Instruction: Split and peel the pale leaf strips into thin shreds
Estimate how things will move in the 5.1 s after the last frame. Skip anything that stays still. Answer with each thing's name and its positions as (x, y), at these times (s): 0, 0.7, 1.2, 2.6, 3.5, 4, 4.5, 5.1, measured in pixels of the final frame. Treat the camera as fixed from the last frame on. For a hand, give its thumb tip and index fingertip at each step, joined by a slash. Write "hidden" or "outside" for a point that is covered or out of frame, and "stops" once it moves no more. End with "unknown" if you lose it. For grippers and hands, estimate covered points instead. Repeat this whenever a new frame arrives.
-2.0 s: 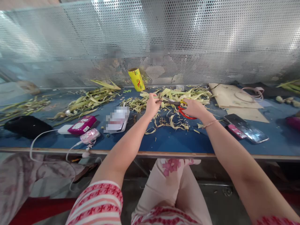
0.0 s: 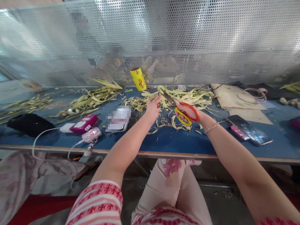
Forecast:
red and yellow handled scissors: (179, 108) (178, 109) (178, 110) (181, 107) (190, 106) (186, 117) stops
pale leaf strip: (159, 93) (158, 94) (160, 95) (161, 94) (165, 97) (174, 96) (181, 96) (175, 94)
left hand: (162, 97)/(158, 95) (163, 98)/(155, 98) (164, 100)/(157, 98) (168, 100)/(160, 97) (166, 99)/(159, 98) (175, 104)/(170, 102) (177, 104)/(177, 107) (181, 106)/(180, 108)
right hand: (175, 101)/(178, 115) (173, 102)/(177, 116) (170, 103)/(175, 116) (178, 97)/(177, 114) (181, 103)/(191, 108) (175, 103)/(176, 107) (188, 90)/(189, 95) (177, 103)/(172, 100)

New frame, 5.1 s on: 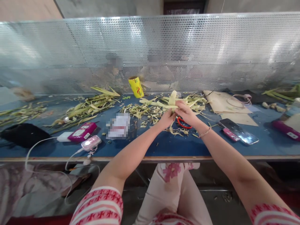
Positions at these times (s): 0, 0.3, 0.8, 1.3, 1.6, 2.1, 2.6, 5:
pale leaf strip: (172, 101) (164, 121) (159, 115) (158, 114) (161, 114) (164, 119) (156, 116) (178, 114)
left hand: (177, 112)/(177, 114) (180, 113)/(178, 114) (166, 103)/(172, 111) (164, 104)/(167, 109) (169, 108)/(170, 112) (174, 117)/(175, 116) (162, 103)/(170, 110) (177, 117)/(175, 118)
right hand: (174, 109)/(170, 107) (174, 111)/(166, 107) (180, 100)/(180, 104) (173, 111)/(182, 117) (177, 102)/(178, 106) (175, 105)/(175, 105) (171, 120)/(169, 121) (173, 113)/(174, 114)

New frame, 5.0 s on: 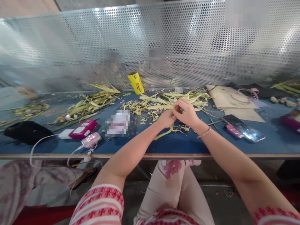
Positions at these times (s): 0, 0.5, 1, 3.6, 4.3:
pale leaf strip: (178, 110) (185, 95) (186, 106) (174, 109) (171, 107)
left hand: (178, 113)/(176, 115) (181, 112)/(174, 119) (177, 111)/(174, 115) (174, 101)/(173, 107) (174, 102)/(172, 106)
right hand: (173, 109)/(174, 110) (176, 105)/(181, 107) (174, 106)/(178, 112) (172, 101)/(176, 110) (175, 101)/(175, 108)

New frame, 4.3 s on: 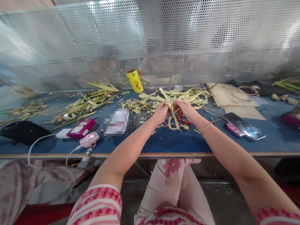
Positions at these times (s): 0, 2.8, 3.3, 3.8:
right hand: (175, 99)/(175, 106) (174, 101)/(171, 102) (173, 102)/(174, 103) (176, 96)/(173, 99)

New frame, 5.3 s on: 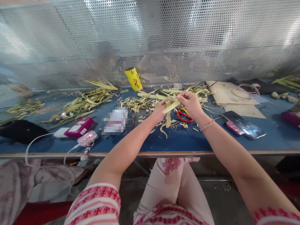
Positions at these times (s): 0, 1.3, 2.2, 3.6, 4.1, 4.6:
pale leaf strip: (171, 106) (168, 107) (169, 105) (164, 105) (165, 101) (166, 101)
left hand: (174, 102)/(172, 103) (174, 101)/(170, 103) (168, 99)/(167, 100) (163, 94)/(162, 99) unknown
right hand: (174, 95)/(177, 99) (175, 96)/(180, 97) (175, 100)/(177, 99) (169, 105)/(172, 110) (171, 101)/(175, 110) (173, 101)/(172, 109)

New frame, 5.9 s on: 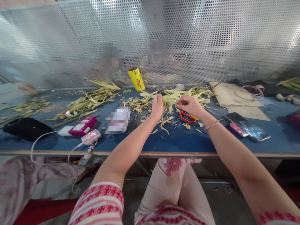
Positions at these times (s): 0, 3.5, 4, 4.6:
right hand: (175, 106)/(177, 105) (176, 102)/(177, 105) (174, 103)/(177, 105) (178, 95)/(173, 99)

